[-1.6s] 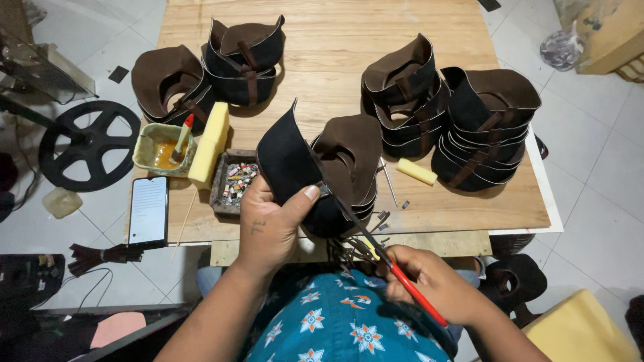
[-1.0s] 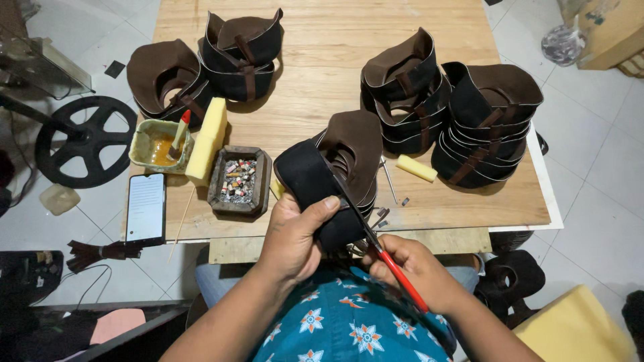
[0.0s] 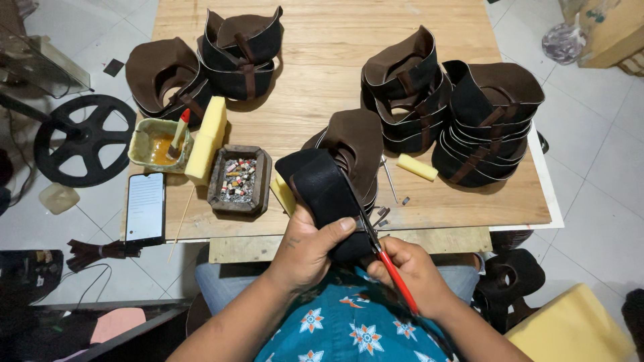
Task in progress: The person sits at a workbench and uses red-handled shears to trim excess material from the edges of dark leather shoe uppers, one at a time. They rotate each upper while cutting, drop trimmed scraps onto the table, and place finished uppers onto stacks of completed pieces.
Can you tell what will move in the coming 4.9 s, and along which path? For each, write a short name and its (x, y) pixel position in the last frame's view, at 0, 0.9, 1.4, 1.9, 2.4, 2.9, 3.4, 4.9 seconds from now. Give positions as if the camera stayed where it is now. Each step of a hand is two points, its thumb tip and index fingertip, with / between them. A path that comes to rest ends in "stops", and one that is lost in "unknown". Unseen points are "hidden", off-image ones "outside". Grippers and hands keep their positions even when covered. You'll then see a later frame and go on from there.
red-handled shears: (379, 251) (390, 260) (477, 163) (412, 134) (342, 173) (392, 117) (375, 39) (375, 90)
black leather shoe upper with brown lining: (325, 201) (321, 186) (377, 110) (383, 84) (379, 86) (378, 83) (371, 13) (410, 44)
left hand: (351, 224)/(342, 183) (347, 213)/(334, 171) (372, 227)/(345, 172) (330, 214)/(316, 184) (329, 219)/(321, 208) (331, 222)/(315, 186) (295, 217)/(285, 203) (298, 220)/(289, 205)
right hand: (369, 266)/(365, 259) (380, 278)/(376, 264) (417, 187)/(436, 168) (408, 161)/(417, 141) (340, 192)/(343, 180) (401, 131)/(403, 114) (389, 43)/(393, 32) (373, 106)/(382, 86)

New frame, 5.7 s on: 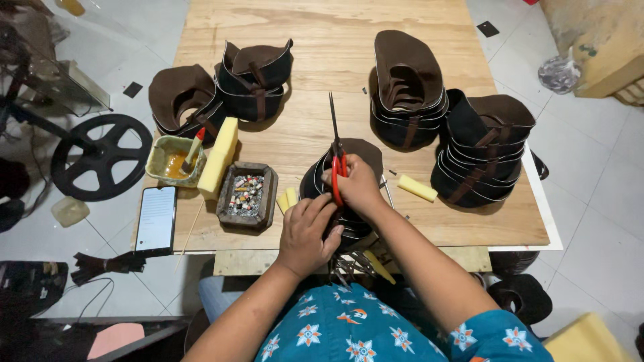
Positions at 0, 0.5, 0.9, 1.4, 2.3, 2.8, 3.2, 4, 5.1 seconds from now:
red-handled shears: (337, 153) (420, 136) (387, 217) (371, 267) (371, 269) (371, 270) (369, 271) (371, 269) (385, 258)
black leather shoe upper with brown lining: (344, 173) (351, 151) (297, 179) (304, 193) (306, 193) (310, 193) (308, 193) (313, 203) (301, 185)
left hand: (340, 229)/(335, 202) (345, 232)/(313, 186) (311, 207)/(311, 177) (325, 206)/(310, 173) (329, 206)/(312, 173) (330, 213)/(315, 174) (330, 216)/(318, 181) (296, 206)/(299, 174) (327, 209)/(323, 199)
right hand: (320, 171)/(328, 159) (380, 173)/(386, 155) (376, 247)/(389, 222) (374, 293)/(360, 281) (379, 288)/(359, 287) (380, 289)/(358, 289) (390, 287)/(357, 298) (373, 299)/(363, 287) (373, 285)/(368, 254)

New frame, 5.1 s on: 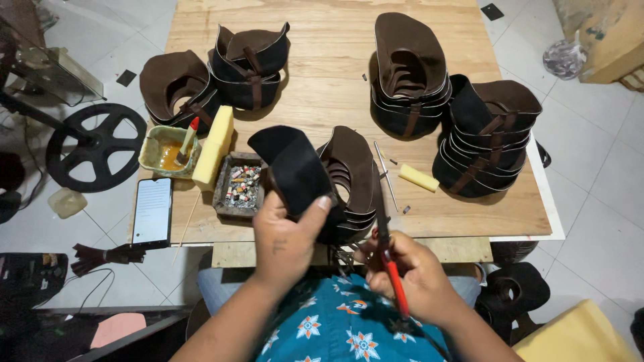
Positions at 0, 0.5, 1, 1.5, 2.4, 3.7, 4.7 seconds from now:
red-handled shears: (385, 251) (377, 262) (373, 254) (372, 255) (384, 260) (355, 181) (392, 235)
black leather shoe upper with brown lining: (299, 176) (305, 187) (317, 205) (322, 204) (324, 186) (400, 60) (400, 60)
black leather shoe upper with brown lining: (351, 171) (351, 171) (351, 171) (351, 171) (351, 171) (351, 171) (314, 179)
left hand: (326, 202)/(322, 191) (325, 205)/(315, 176) (337, 214)/(316, 177) (342, 225)/(323, 176) (351, 210)/(334, 164) (332, 238)/(324, 207) (324, 205)/(322, 163)
right hand: (373, 278)/(368, 247) (375, 282)/(371, 282) (366, 274)/(361, 269) (363, 274)/(361, 270) (370, 277)/(368, 268) (362, 196)/(355, 177) (383, 252)/(375, 232)

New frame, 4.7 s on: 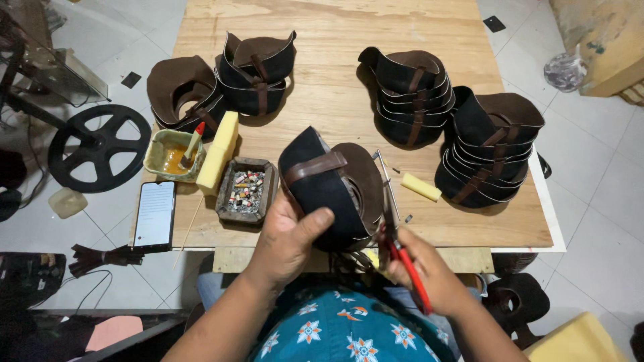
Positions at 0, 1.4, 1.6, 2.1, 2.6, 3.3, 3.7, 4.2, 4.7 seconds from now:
red-handled shears: (395, 244) (376, 275) (376, 276) (378, 274) (376, 271) (397, 265) (467, 244) (428, 254) (379, 275)
black leather shoe upper with brown lining: (322, 189) (319, 190) (317, 189) (323, 193) (322, 192) (311, 195) (364, 190) (333, 191) (307, 193)
left hand: (330, 214)/(329, 172) (321, 215)/(325, 180) (323, 210)/(320, 174) (331, 216)/(332, 186) (331, 216)/(331, 188) (307, 212)/(316, 181) (375, 263)/(380, 240) (358, 230)/(362, 222) (320, 203)/(313, 174)
right hand: (387, 262)/(378, 242) (374, 299)/(367, 294) (371, 299)/(364, 292) (380, 293)/(366, 296) (390, 287)/(364, 300) (385, 288)/(381, 270) (403, 251)/(421, 237) (386, 280)/(390, 246) (378, 299)/(367, 289)

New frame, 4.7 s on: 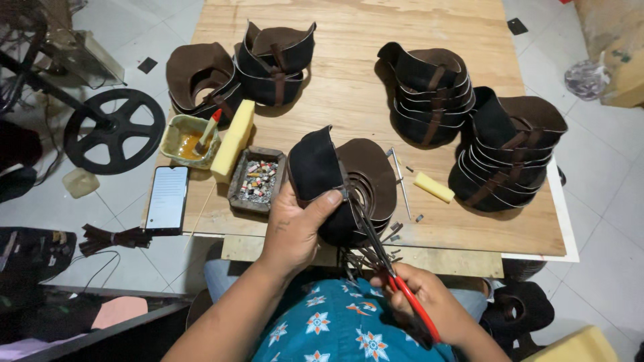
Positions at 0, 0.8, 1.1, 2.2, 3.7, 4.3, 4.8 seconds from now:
red-handled shears: (389, 271) (384, 265) (382, 264) (400, 270) (511, 65) (353, 207) (417, 213)
black leather shoe upper with brown lining: (324, 184) (341, 200) (345, 203) (358, 183) (506, 48) (466, 75) (466, 75)
black leather shoe upper with brown lining: (367, 179) (367, 179) (367, 179) (367, 179) (367, 179) (367, 179) (357, 192)
left hand: (337, 195)/(332, 166) (355, 214)/(340, 172) (358, 219)/(345, 179) (377, 220)/(369, 177) (326, 230)/(299, 201) (330, 242)/(323, 211) (363, 243)/(368, 215)
right hand: (387, 296)/(376, 285) (386, 285)/(369, 283) (376, 281)/(366, 278) (389, 286)/(382, 263) (506, 90)/(519, 73) (359, 218)/(360, 201) (387, 237)/(396, 208)

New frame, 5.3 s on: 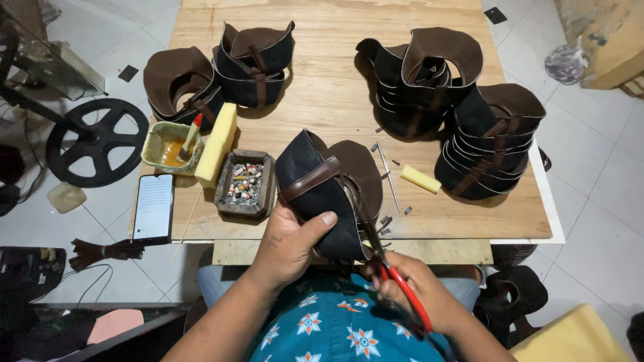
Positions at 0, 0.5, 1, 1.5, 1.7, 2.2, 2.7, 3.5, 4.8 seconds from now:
red-handled shears: (383, 262) (382, 260) (374, 261) (379, 264) (380, 265) (379, 264) (437, 228) (395, 158) (376, 262)
black leather shoe upper with brown lining: (320, 196) (326, 194) (327, 202) (338, 216) (341, 216) (338, 210) (360, 206) (436, 59) (436, 59)
black leather shoe upper with brown lining: (358, 179) (358, 179) (358, 179) (358, 179) (358, 179) (358, 179) (358, 179) (358, 179) (316, 194)
left hand: (332, 217)/(334, 186) (332, 235)/(338, 199) (328, 217)/(333, 187) (349, 233)/(341, 189) (351, 233)/(341, 187) (341, 227)/(332, 183) (379, 278)/(374, 216) (330, 245)/(322, 211) (331, 209)/(328, 183)
right hand: (384, 284)/(372, 277) (375, 285)/(365, 271) (376, 284)/(361, 279) (372, 279)/(358, 272) (371, 278)/(358, 271) (368, 279)/(366, 272) (402, 270)/(405, 241) (397, 175)/(394, 166) (372, 282)/(364, 276)

